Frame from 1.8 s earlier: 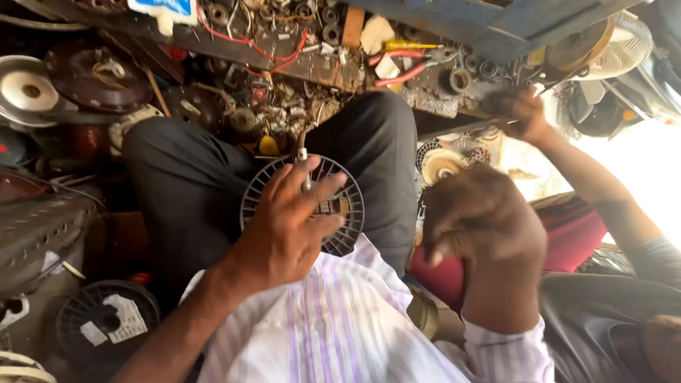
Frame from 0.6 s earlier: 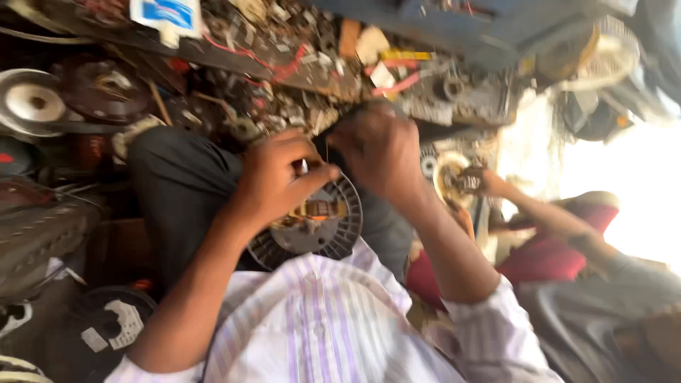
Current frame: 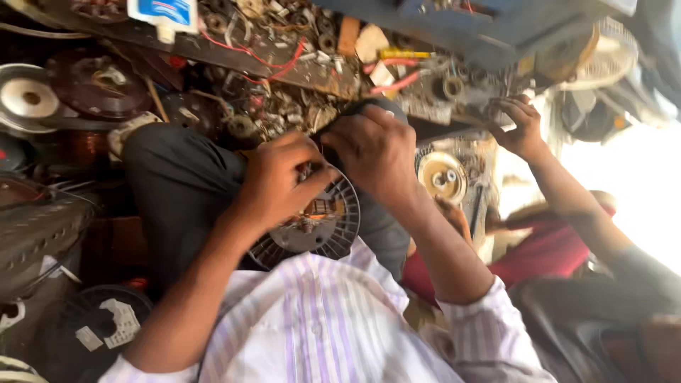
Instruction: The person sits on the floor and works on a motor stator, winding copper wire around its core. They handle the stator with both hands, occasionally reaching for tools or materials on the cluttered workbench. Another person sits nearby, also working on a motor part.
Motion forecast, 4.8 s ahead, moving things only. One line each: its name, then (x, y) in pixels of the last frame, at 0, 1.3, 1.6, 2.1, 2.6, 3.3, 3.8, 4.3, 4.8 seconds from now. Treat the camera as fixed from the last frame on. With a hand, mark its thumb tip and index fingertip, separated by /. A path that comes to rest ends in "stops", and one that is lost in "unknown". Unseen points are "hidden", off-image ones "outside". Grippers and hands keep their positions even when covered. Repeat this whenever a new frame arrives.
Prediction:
motor stator with metal shaft: (311, 209) (291, 209) (312, 210) (295, 212) (306, 213) (310, 213) (314, 207) (298, 211) (307, 207)
thin copper wire: (322, 152) hidden (336, 213) hidden hidden hidden (346, 216) hidden hidden
left hand: (333, 180)/(325, 173) (306, 185)/(305, 175) (316, 239)/(322, 228) (309, 184)/(305, 176) (319, 236)/(321, 219) (332, 185)/(320, 180) (313, 242)/(320, 232) (312, 188)/(307, 180) (318, 187)/(306, 183)
right hand: (331, 172)/(330, 159) (323, 210)/(327, 207) (357, 213)/(357, 205) (331, 219)/(335, 209) (333, 150)/(333, 148) (334, 155)/(338, 150) (367, 219)/(365, 214) (331, 203)/(326, 196) (325, 143)/(331, 137)

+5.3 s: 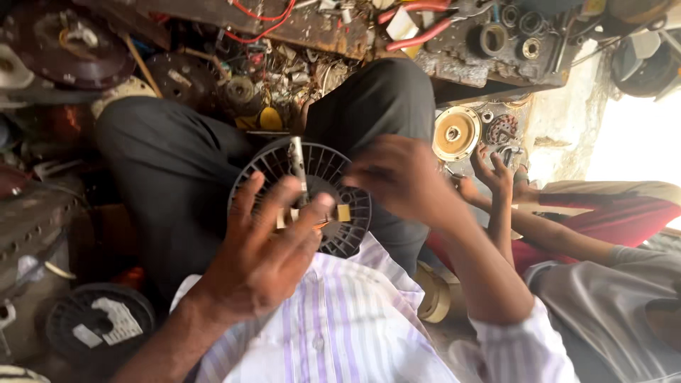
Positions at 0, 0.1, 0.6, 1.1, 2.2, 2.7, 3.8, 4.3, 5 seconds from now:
motor stator with metal shaft: (311, 215) (316, 214) (315, 223) (307, 214) (310, 214) (302, 219) (302, 225) (298, 241) (306, 230)
thin copper wire: hidden hidden (341, 197) (325, 223) hidden hidden hidden (327, 225) hidden
left hand: (314, 245)/(315, 231) (319, 256)/(317, 246) (319, 235)/(316, 191) (312, 231)/(317, 185) (331, 224)/(326, 218) (326, 234)/(329, 222) (301, 197)/(300, 192) (307, 264)/(310, 255) (305, 200)/(299, 193)
right hand: (355, 184)/(356, 175) (339, 165)/(338, 160) (378, 153)/(366, 148) (335, 226)/(334, 201) (338, 210)/(330, 200) (331, 212)/(327, 203) (319, 131)/(327, 126) (325, 191)/(320, 182) (318, 157)/(320, 151)

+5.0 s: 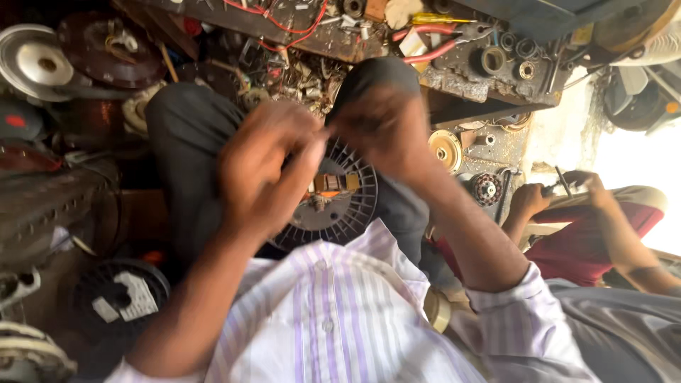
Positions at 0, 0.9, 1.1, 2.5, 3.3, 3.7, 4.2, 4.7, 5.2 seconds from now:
motor stator with metal shaft: (325, 184) (321, 184) (330, 180) (311, 180) (320, 161) (308, 186) (319, 182) (332, 177) (325, 184)
thin copper wire: hidden hidden hidden hidden hidden hidden (330, 116) (338, 155) (344, 189)
left hand: (328, 155)/(322, 150) (322, 181)/(324, 167) (333, 205)/(338, 194) (320, 148)/(314, 136) (321, 185)/(324, 171) (322, 162)/(319, 150) (344, 142)/(330, 134) (331, 171)/(329, 164) (326, 207)/(326, 197)
right hand: (339, 128)/(341, 122) (375, 243)/(355, 233) (347, 149)/(344, 141) (345, 138)/(338, 133) (395, 207)/(375, 193) (333, 189)/(333, 181) (344, 127)/(343, 111) (341, 124)/(341, 115) (350, 164)/(345, 152)

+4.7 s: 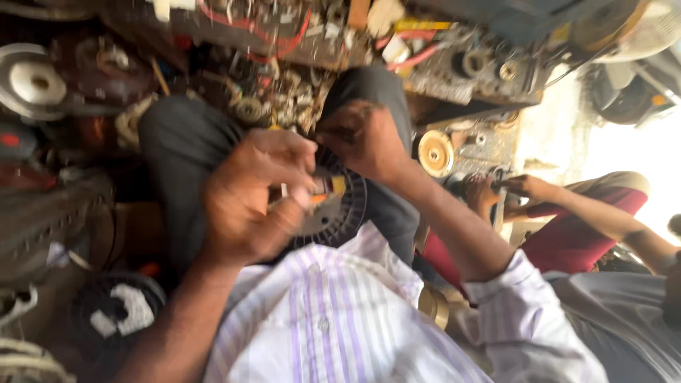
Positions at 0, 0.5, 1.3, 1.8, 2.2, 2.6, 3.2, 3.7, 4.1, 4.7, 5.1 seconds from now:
motor stator with metal shaft: (314, 187) (309, 194) (299, 197) (295, 195) (300, 197) (303, 188) (301, 191) (291, 196) (292, 191) (306, 193) (293, 200)
thin copper wire: (322, 168) (330, 200) (326, 204) (315, 201) (302, 218) (330, 191) hidden hidden hidden hidden (327, 180)
left hand: (312, 182)/(311, 176) (311, 216)/(310, 206) (302, 218)/(308, 207) (298, 199)/(297, 191) (283, 176)/(287, 168) (312, 219)/(312, 209) (294, 171)/(303, 166) (301, 171)/(291, 162) (305, 204)/(306, 191) (317, 213)/(318, 201) (310, 204)/(306, 197)
right hand: (324, 139)/(323, 130) (335, 176)/(330, 165) (339, 207)/(336, 202) (330, 199)/(327, 190) (315, 235)/(317, 225) (348, 191)/(344, 181) (357, 242)/(348, 237) (313, 194)/(307, 172) (312, 144)/(314, 136) (373, 192)/(378, 184) (343, 171)/(357, 154)

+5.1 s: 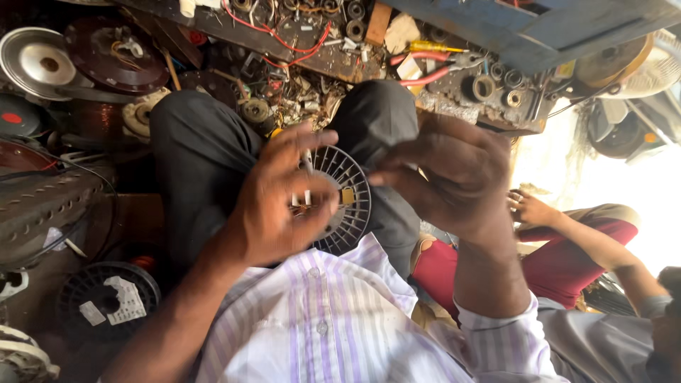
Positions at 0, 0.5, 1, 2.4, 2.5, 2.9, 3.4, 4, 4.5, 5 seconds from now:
motor stator with metal shaft: (316, 198) (317, 195) (324, 198) (310, 191) (318, 191) (320, 200) (330, 185) (335, 186) (325, 184) (318, 193)
thin copper wire: (356, 183) (346, 166) (339, 155) hidden hidden hidden hidden hidden hidden hidden
left hand: (332, 204)/(329, 196) (348, 233)/(343, 227) (334, 197)/(326, 191) (323, 160)/(320, 149) (313, 166)/(313, 158) (333, 173)/(324, 166) (343, 211)/(348, 199) (340, 215)/(341, 205) (328, 214)/(335, 201) (313, 174)/(321, 167)
right hand: (372, 176)/(389, 162) (403, 178)/(423, 164) (351, 121)/(357, 115) (336, 163)/(336, 152) (341, 229)/(341, 227) (349, 135)/(351, 127) (349, 156)/(350, 147) (354, 161)/(353, 150) (387, 182)/(395, 176) (350, 242)/(347, 236)

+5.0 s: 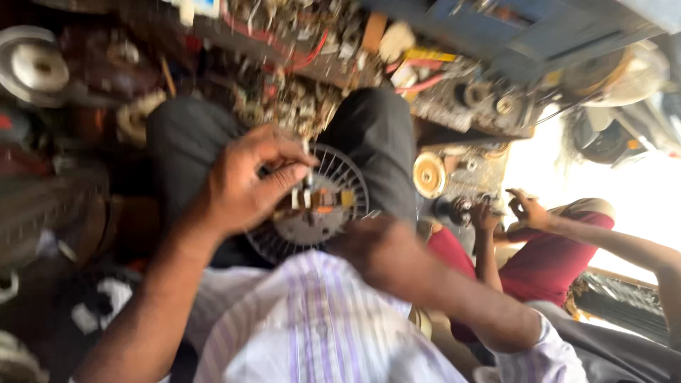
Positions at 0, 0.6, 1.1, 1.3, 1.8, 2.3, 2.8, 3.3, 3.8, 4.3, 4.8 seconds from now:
thin copper wire: hidden hidden (334, 175) hidden hidden hidden hidden hidden hidden (328, 148) hidden
left hand: (308, 181)/(317, 174) (307, 173)/(309, 167) (326, 211)/(323, 203) (326, 171)/(320, 160) (328, 185)/(323, 178) (330, 221)/(337, 213) (331, 220)/(341, 204) (316, 179)/(321, 179) (309, 175)/(310, 166) (339, 167)/(328, 158) (325, 190)/(324, 179)
right hand: (347, 248)/(344, 242) (353, 257)/(338, 249) (334, 155)/(332, 147) (342, 152)/(350, 149) (340, 151)/(337, 144) (347, 172)/(345, 159) (381, 187)/(387, 184) (365, 251)/(348, 242) (321, 232)/(329, 219) (341, 164)/(339, 151) (328, 153)/(329, 144)

